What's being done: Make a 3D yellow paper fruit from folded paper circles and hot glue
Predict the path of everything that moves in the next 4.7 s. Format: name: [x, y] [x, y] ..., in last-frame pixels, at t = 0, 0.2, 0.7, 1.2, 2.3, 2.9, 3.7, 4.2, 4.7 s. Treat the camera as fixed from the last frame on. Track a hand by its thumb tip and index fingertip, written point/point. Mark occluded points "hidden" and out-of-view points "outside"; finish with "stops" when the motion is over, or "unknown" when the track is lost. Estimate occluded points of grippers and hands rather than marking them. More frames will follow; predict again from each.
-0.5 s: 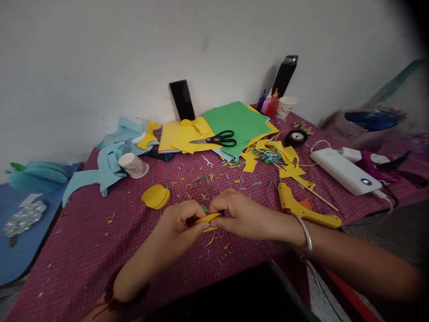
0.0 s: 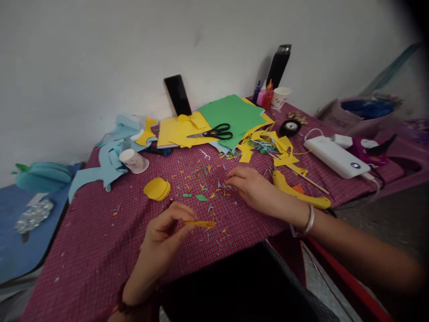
folded yellow paper circle bundle: [200, 224] [203, 232] [238, 280] [216, 269] outside outside [255, 276] [242, 277] [246, 275]
left hand: [193, 223]/[194, 225] [199, 233]/[199, 236] [229, 272]/[229, 273] [216, 270]/[208, 273] outside outside [238, 290]/[248, 273] [236, 291]/[249, 294] [246, 288]/[248, 297]
right hand: [237, 187]/[225, 191] [231, 221]/[226, 212] [243, 290]/[245, 300] [225, 282]/[227, 273] outside outside [253, 286]/[261, 304] [247, 316]/[254, 292] [251, 305]/[255, 294]

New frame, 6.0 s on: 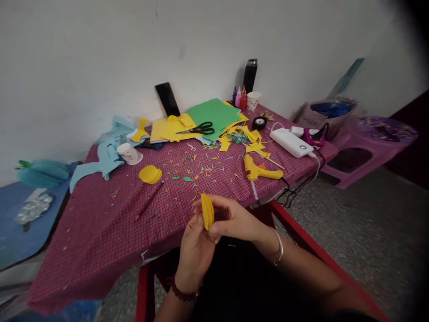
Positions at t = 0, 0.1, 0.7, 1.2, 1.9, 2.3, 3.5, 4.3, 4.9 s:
folded yellow paper circle bundle: [207, 211] [209, 210] [204, 204] [188, 183] [159, 178] [161, 173] [158, 184] stops
left hand: [203, 214]/[210, 216] [202, 214]/[211, 216] [208, 220]/[213, 214] [178, 206]/[174, 188] [164, 192]/[154, 170] [160, 183]/[157, 168] [161, 181]/[160, 181] stops
right hand: [209, 233]/[196, 210] [207, 230]/[197, 209] [209, 218]/[203, 212] [195, 196]/[197, 199] [152, 195]/[162, 184] [157, 184]/[158, 176] [160, 200]/[169, 184] [167, 184]/[168, 182] [163, 183]/[162, 182]

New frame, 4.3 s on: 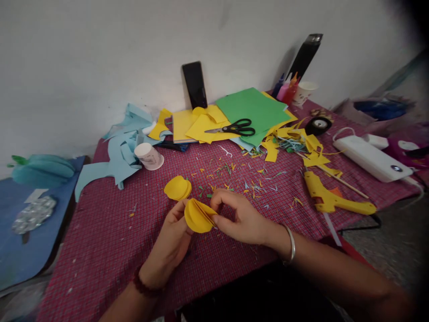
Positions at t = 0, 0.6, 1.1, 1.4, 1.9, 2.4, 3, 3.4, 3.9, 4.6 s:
folded yellow paper circle bundle: [200, 216] [204, 217] [202, 221] [203, 219] [207, 218] [208, 218] [208, 218] [208, 218] stops
left hand: [200, 213]/[196, 207] [203, 216]/[196, 211] [204, 217]/[198, 215] [200, 218]/[197, 213] [204, 221]/[198, 220] [206, 222]/[201, 220] [207, 219]/[202, 221] [207, 220]/[203, 219] [208, 222]/[201, 222] [208, 218]/[203, 220]
right hand: [213, 219]/[216, 218] [218, 227]/[214, 223] [217, 223]/[218, 227] [216, 216]/[220, 219] [219, 209]/[214, 203] [216, 212]/[223, 221] [215, 212]/[217, 217] [214, 216]/[213, 219] [217, 220]/[209, 213] [218, 211]/[212, 203]

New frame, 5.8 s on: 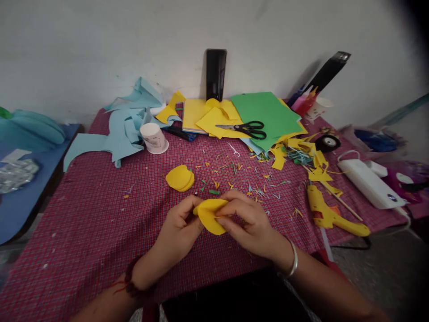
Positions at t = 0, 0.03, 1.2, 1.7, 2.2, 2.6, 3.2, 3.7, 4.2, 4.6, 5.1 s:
folded yellow paper circle bundle: [212, 216] [213, 215] [212, 212] [209, 212] [211, 211] [212, 211] [209, 211] [211, 208] [226, 211] [217, 218] [219, 221]
left hand: [212, 216]/[209, 215] [212, 216]/[209, 215] [209, 215]/[204, 223] [209, 211]/[202, 218] [209, 210]/[205, 216] [209, 211]/[206, 216] [208, 211]/[204, 217] [211, 214]/[207, 217] [228, 261]/[218, 232] [211, 223]/[204, 221] [211, 214]/[208, 202]
right hand: [220, 217]/[221, 221] [220, 218]/[220, 221] [219, 212]/[220, 218] [213, 226]/[220, 220] [226, 220]/[219, 222] [217, 232]/[219, 218] [217, 239]/[216, 213] [221, 212]/[225, 219] [222, 210]/[227, 216] [220, 215]/[218, 217] [217, 211]/[217, 217]

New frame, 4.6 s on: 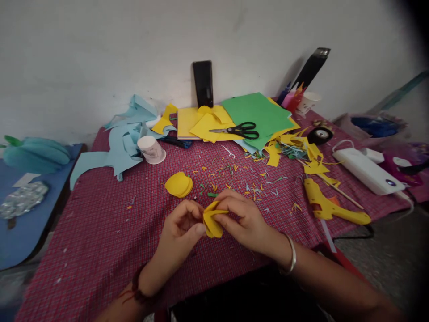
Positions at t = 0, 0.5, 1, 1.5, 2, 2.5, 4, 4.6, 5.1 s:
folded yellow paper circle bundle: [213, 219] [217, 223] [218, 222] [216, 230] [319, 309] outside [240, 211] [238, 211] [236, 215]
left hand: [207, 224]/[201, 224] [208, 217]/[204, 205] [204, 221]/[210, 213] [208, 223]/[202, 202] [276, 311]/outside outside [238, 224]/[241, 225] [256, 247]/[247, 233] [256, 251]/[251, 240]
right hand: [217, 216]/[215, 219] [214, 213]/[215, 219] [214, 210]/[212, 214] [214, 222]/[216, 220] [314, 305]/[295, 270] outside [258, 231]/[245, 223] [251, 221]/[239, 216] [228, 197]/[224, 192]

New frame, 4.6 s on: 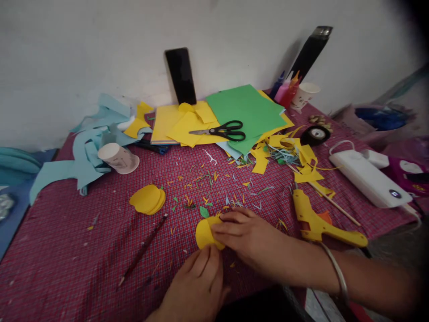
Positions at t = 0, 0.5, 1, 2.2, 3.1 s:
folded yellow paper circle bundle: [210, 233] [212, 235] [212, 233] [212, 234] [222, 239]
yellow hot glue gun: [312, 221] [312, 221] [312, 221] [269, 234] [300, 246]
left hand: [227, 280]/[222, 257] [231, 278]/[227, 265] [233, 278]/[230, 256] [228, 280]/[226, 255] [237, 233]/[243, 241]
right hand: [226, 245]/[213, 238] [204, 215]/[199, 208] [225, 195]/[215, 186] [267, 252]/[255, 224] [302, 268]/[284, 227]

